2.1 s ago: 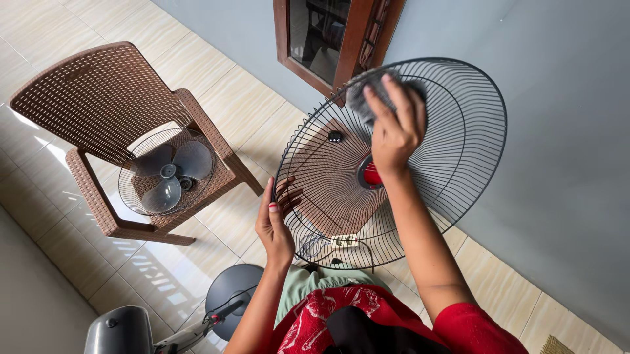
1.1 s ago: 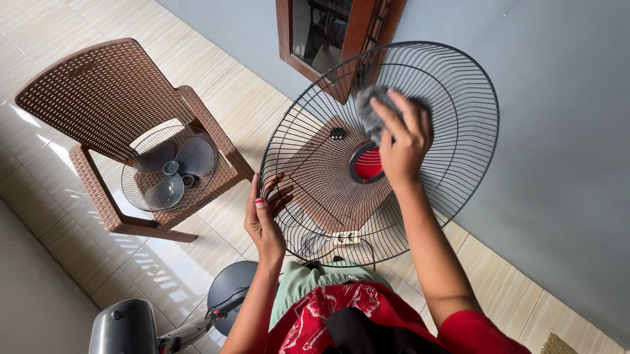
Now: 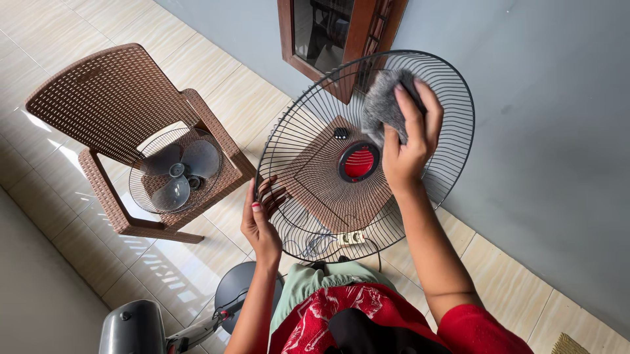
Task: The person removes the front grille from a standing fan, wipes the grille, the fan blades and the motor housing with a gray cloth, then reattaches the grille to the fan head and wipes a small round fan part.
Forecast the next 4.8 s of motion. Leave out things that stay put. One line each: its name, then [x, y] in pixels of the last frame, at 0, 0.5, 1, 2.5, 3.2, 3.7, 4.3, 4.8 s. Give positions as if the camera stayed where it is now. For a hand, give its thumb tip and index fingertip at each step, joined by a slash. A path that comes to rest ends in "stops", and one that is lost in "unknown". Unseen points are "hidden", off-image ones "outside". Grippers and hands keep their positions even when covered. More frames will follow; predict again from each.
black wire fan grille with red center cap: [359, 162] [361, 164] [365, 164] [351, 172] [341, 166] [336, 166] [343, 161] [358, 158]
gray cloth: [392, 104] [426, 67] [397, 69] [381, 116] [363, 112] [379, 113] [423, 111] [413, 114]
left hand: [255, 205]/[252, 179] [257, 205]/[255, 180] [255, 201]/[255, 177] [295, 155]/[298, 134] [281, 156]/[282, 134] [273, 157]/[275, 137] [257, 160]/[262, 143] [299, 159]/[283, 125]
right hand: [389, 112]/[398, 86] [429, 74]/[437, 41] [386, 81]/[387, 48] [382, 122]/[369, 102] [353, 121]/[342, 102] [348, 123]/[361, 97] [424, 112]/[431, 91] [401, 119]/[384, 103]

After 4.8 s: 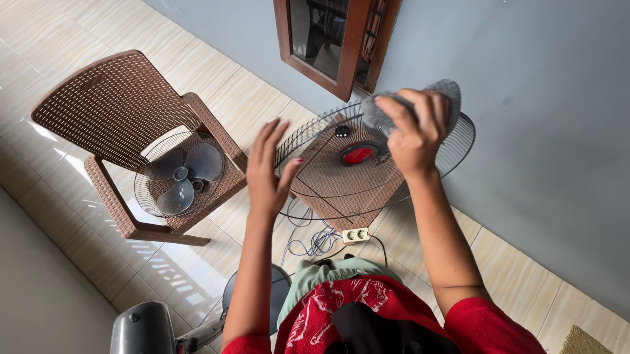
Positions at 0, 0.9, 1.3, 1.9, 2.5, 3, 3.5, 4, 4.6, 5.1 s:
black wire fan grille with red center cap: [359, 154] [346, 159] [362, 160] [364, 150] [359, 151] [353, 146] [357, 148] [349, 144] [345, 141] [346, 146]
gray cloth: [413, 108] [404, 100] [395, 89] [383, 94] [382, 100] [370, 135] [408, 83] [397, 111] [366, 127] [388, 108]
left hand: [300, 158]/[283, 125] [275, 157]/[277, 137] [275, 158]/[278, 139] [275, 150]/[276, 130] [262, 157]/[264, 138] [250, 156]/[251, 135] [250, 163]/[251, 141] [239, 164]/[242, 142] [235, 163]/[236, 141] [236, 171]/[237, 148]
right hand: [401, 113]/[384, 98] [399, 110]/[401, 80] [371, 95]/[359, 81] [342, 111]/[358, 82] [379, 100]/[367, 89] [358, 138]/[342, 127] [385, 98]/[405, 63] [397, 123]/[386, 99] [366, 133]/[357, 114] [385, 118]/[388, 89]

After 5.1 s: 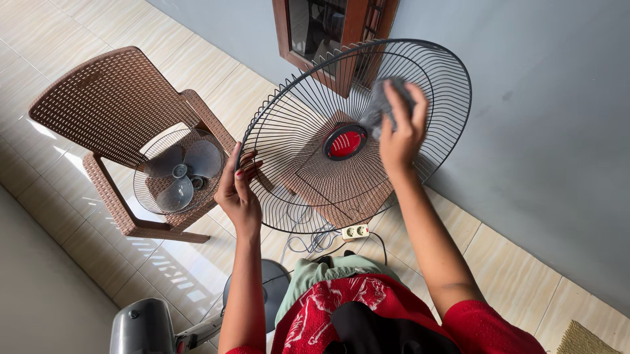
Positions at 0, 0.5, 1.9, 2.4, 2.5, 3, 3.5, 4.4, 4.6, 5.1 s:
black wire fan grille with red center cap: [345, 143] [341, 150] [353, 152] [357, 169] [354, 167] [357, 165] [348, 163] [344, 154] [354, 151] [345, 150]
gray cloth: [388, 104] [412, 72] [390, 106] [406, 107] [409, 105] [394, 98] [413, 97] [451, 110] [411, 111] [378, 127]
left hand: [236, 167]/[237, 145] [245, 167]/[244, 148] [321, 136]/[320, 110] [294, 144]/[299, 128] [291, 144]/[295, 128] [280, 144]/[285, 127] [264, 149]/[270, 131] [249, 146]/[254, 128] [251, 144]/[256, 126] [241, 147]/[246, 129]
right hand: [385, 114]/[388, 85] [401, 84]/[409, 51] [363, 113]/[348, 108] [407, 112]/[404, 86] [409, 111]/[409, 85] [373, 105]/[358, 89] [401, 101]/[401, 78] [444, 99]/[452, 96] [389, 107]/[401, 94] [374, 127]/[363, 116]

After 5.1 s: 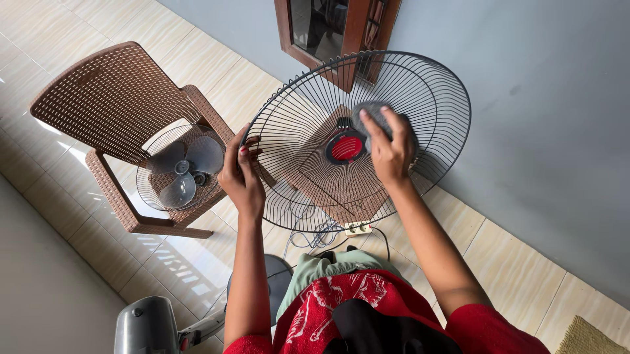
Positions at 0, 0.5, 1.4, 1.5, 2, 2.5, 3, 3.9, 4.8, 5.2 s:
black wire fan grille with red center cap: [345, 148] [341, 140] [333, 135] [333, 135] [334, 133] [329, 130] [331, 129] [329, 148] [332, 142] [324, 150]
gray cloth: [380, 124] [363, 122] [355, 132] [363, 124] [394, 107] [381, 117] [371, 123] [436, 88] [370, 151] [352, 183]
left hand: [240, 145]/[246, 127] [232, 143]/[235, 126] [218, 149]/[220, 130] [216, 150]/[219, 130] [215, 152]/[216, 133] [208, 154]/[209, 132] [209, 154]/[209, 132] [221, 153]/[225, 136] [307, 118]/[282, 111] [294, 133]/[284, 120]
right hand: [376, 124]/[364, 112] [362, 129]/[351, 111] [351, 136]/[349, 116] [363, 130]/[359, 112] [387, 113]/[397, 89] [380, 120]/[384, 100] [365, 126]/[376, 104] [393, 99]/[438, 54] [370, 143]/[366, 137] [343, 186]/[346, 170]

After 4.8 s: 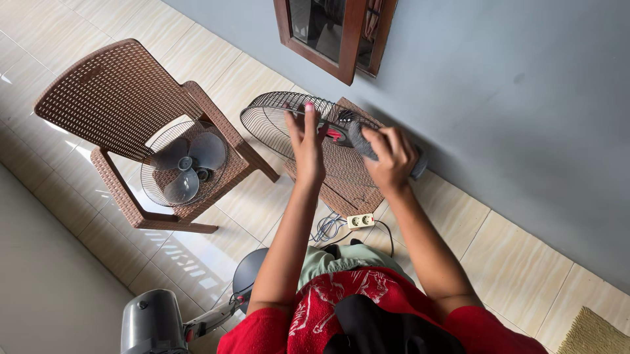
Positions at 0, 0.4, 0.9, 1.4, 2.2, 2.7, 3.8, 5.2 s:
black wire fan grille with red center cap: [333, 135] [325, 143] [321, 149] [337, 131] [341, 134] [332, 119] [335, 127] [333, 148]
gray cloth: [370, 143] [353, 176] [372, 170] [370, 129] [374, 122] [348, 151] [353, 156] [343, 111]
left hand: [307, 112]/[281, 105] [295, 126]/[284, 113] [271, 142]/[263, 125] [250, 158]/[245, 133] [253, 163]/[252, 137] [237, 157]/[234, 131] [259, 161]/[255, 136] [286, 166]/[288, 144]
right hand: [370, 135]/[366, 129] [344, 179]/[347, 162] [374, 156]/[387, 141] [358, 133]/[376, 112] [381, 109]/[387, 95] [340, 163]/[342, 148] [345, 170]/[358, 145] [338, 118]/[340, 99]

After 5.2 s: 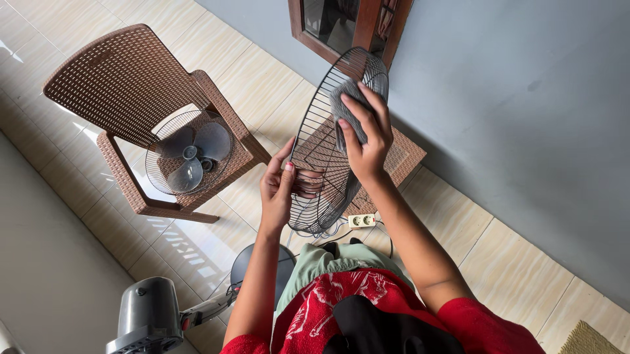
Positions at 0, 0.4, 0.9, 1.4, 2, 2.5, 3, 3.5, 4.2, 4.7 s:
black wire fan grille with red center cap: [338, 148] [337, 147] [341, 154] [331, 171] [338, 181] [332, 169] [329, 177] [332, 157] [335, 149] [342, 132]
gray cloth: [349, 110] [360, 130] [381, 124] [358, 114] [393, 119] [371, 140] [352, 124] [411, 131] [355, 104] [359, 159]
left hand: [289, 163]/[292, 141] [275, 161]/[278, 139] [275, 169]/[281, 146] [286, 172]/[293, 153] [268, 185]/[279, 171] [300, 161]/[302, 142] [320, 143]/[320, 141] [287, 132]/[293, 127] [281, 128]/[289, 121] [263, 126]/[273, 116]
right hand: [344, 118]/[348, 99] [355, 136]/[360, 118] [375, 124]/[379, 107] [318, 151]/[308, 129] [386, 107]/[390, 94] [356, 120]/[369, 119] [363, 124]/[364, 94] [402, 140]/[421, 122] [348, 122]/[359, 102] [345, 167]/[357, 154]

